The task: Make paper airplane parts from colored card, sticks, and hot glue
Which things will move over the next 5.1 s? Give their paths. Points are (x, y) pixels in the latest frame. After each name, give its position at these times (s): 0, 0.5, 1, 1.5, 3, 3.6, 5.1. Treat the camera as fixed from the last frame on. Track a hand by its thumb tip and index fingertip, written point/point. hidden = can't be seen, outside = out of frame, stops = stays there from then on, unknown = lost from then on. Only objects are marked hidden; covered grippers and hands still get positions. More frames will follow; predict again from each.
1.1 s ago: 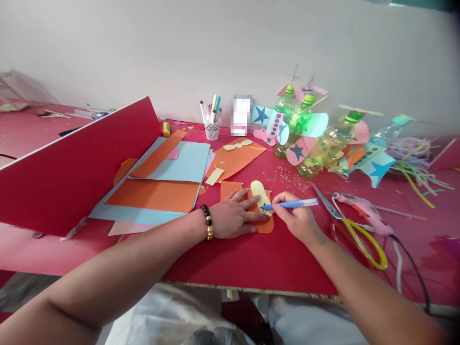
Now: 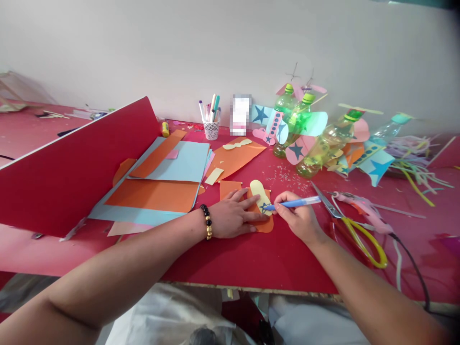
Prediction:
blue marker pen: (293, 203) (293, 205) (293, 205) (294, 205) (294, 202) (302, 199) (297, 201)
right hand: (276, 204)/(277, 208) (276, 206)/(277, 211) (276, 206)/(277, 210) (277, 205)/(277, 209) (278, 203)/(278, 208) (285, 199)/(285, 203) (281, 202)/(281, 206)

